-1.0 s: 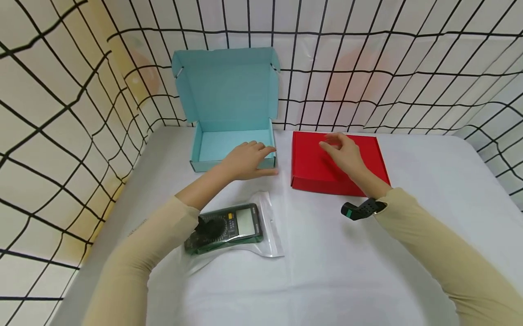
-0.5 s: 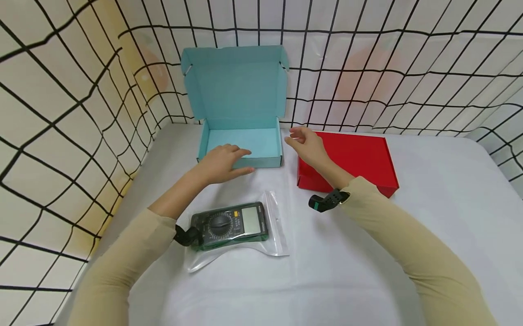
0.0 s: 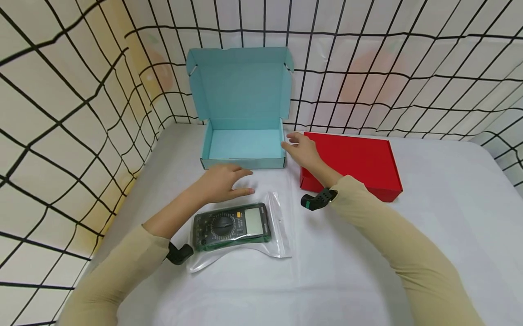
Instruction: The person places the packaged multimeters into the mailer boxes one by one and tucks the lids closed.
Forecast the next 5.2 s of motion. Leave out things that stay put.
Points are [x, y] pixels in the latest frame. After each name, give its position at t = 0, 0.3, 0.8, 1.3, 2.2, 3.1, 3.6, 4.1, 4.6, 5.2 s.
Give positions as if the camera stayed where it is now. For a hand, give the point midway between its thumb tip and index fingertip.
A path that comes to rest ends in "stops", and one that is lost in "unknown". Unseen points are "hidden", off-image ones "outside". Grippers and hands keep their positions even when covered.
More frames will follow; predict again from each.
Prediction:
multimeter in clear plastic bag: [233, 226] [233, 226] [233, 226] [233, 226] [233, 225] [231, 219] [220, 181] [229, 144] [238, 128] [242, 138]
left hand: [256, 183] [252, 194] [252, 205] [249, 214] [243, 224] [240, 218] [230, 180] [238, 144] [246, 129] [250, 138]

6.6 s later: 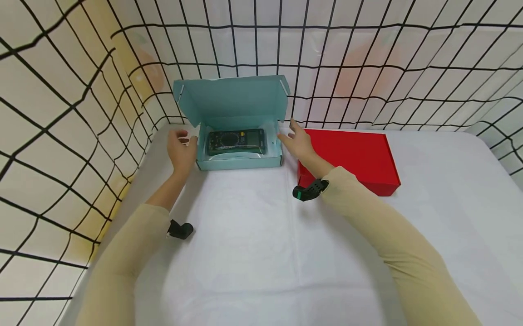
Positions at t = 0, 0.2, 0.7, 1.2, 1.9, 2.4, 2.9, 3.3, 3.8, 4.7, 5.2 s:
light blue mailer box: [239, 134] [238, 134] [238, 134] [238, 134] [238, 139] [238, 143] [238, 145] stops
left hand: [195, 133] [189, 124] [193, 114] [191, 110] [186, 111] [196, 131] [199, 144] [199, 149] [200, 161] [200, 165] [200, 160]
right hand: [287, 127] [285, 122] [284, 116] [287, 108] [293, 115] [284, 127] [281, 140] [281, 146] [279, 154] [283, 157] [278, 154]

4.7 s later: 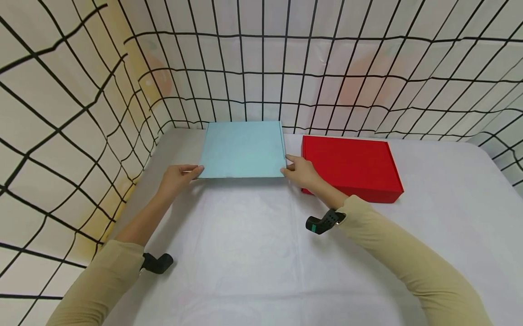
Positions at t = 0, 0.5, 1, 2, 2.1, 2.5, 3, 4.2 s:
left hand: [205, 168] [205, 164] [208, 154] stops
right hand: [287, 162] [282, 159] [281, 164] [281, 162] [281, 162] [281, 162] [281, 163] [279, 150]

